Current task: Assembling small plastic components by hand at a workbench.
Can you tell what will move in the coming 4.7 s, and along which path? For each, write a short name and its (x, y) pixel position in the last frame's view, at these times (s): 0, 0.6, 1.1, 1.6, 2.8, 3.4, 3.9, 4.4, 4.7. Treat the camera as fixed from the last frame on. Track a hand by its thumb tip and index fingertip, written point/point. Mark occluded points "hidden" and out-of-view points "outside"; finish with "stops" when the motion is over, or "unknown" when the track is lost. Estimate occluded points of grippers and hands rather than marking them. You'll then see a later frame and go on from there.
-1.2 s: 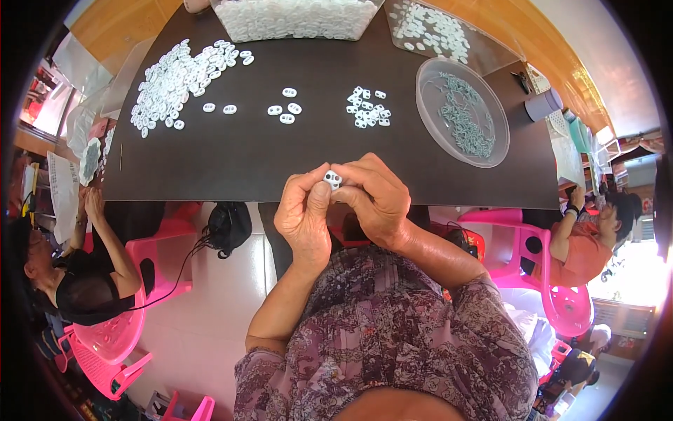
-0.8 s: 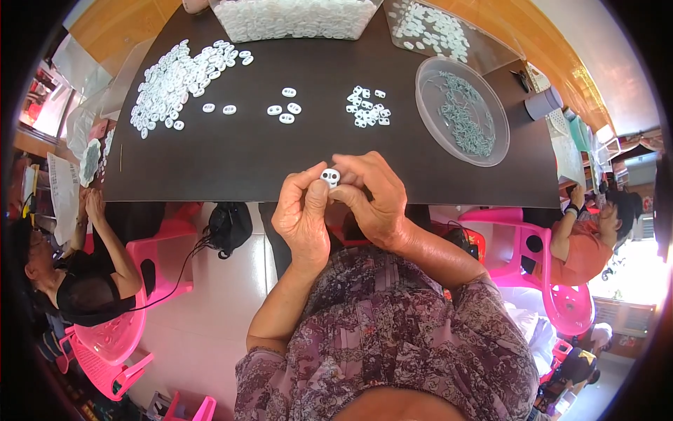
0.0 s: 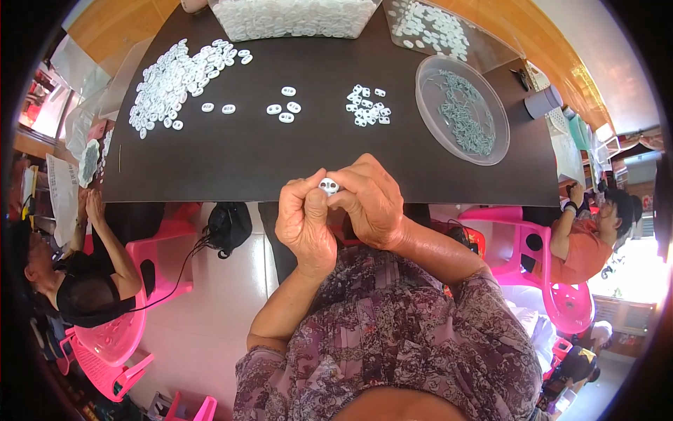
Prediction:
white oval plastic cord lock: (329, 186) (330, 190) (328, 193) (367, 148) hidden hidden hidden hidden hidden
small white rectangular two-hole insert: (351, 106) (351, 106) (351, 106) (351, 106) hidden (356, 126) (355, 140) (354, 158) (348, 164)
white oval two-hole plastic shell: (286, 117) (286, 117) (286, 117) (286, 117) (291, 131) (296, 129) stops
left hand: (319, 192)/(321, 176) (314, 196)/(321, 182) (319, 199)/(324, 189) (299, 156)/(297, 135) (335, 119)/(342, 111) (346, 135)/(345, 123) (347, 140)/(347, 141) (351, 158)/(351, 154) (348, 166)/(348, 161)
right hand: (330, 194)/(335, 175) (325, 200)/(330, 186) (327, 196)/(333, 184) (376, 150)/(379, 141) (451, 52)/(450, 46) (430, 83)/(430, 81) (441, 91)/(442, 90) (376, 157)/(374, 144) (366, 165)/(363, 148)

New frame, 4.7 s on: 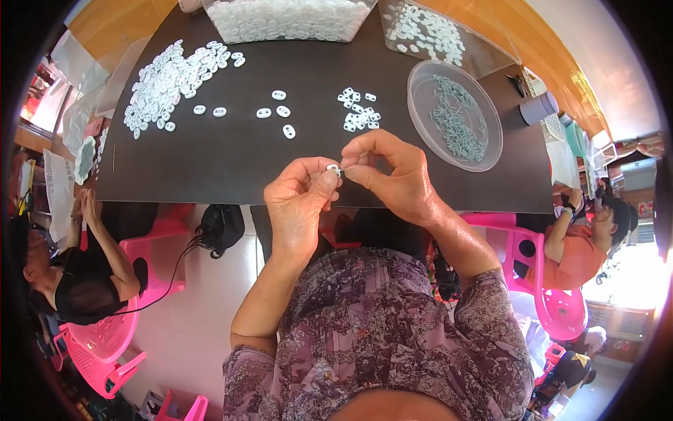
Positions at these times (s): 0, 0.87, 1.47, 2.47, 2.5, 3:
small white rectangular two-hole insert: (333, 169) (315, 174) (307, 179) (304, 180) stops
small metal spring: (343, 169) (327, 174) (322, 178) hidden hidden hidden
left hand: (334, 172)/(335, 166) (319, 176)/(321, 173) (314, 181)/(316, 177) (314, 181)/(314, 179) stops
right hand: (352, 171)/(350, 154) (335, 176)/(334, 161) (331, 178)/(330, 164) (327, 179)/(327, 166) (326, 179)/(326, 166) (319, 178)/(319, 167)

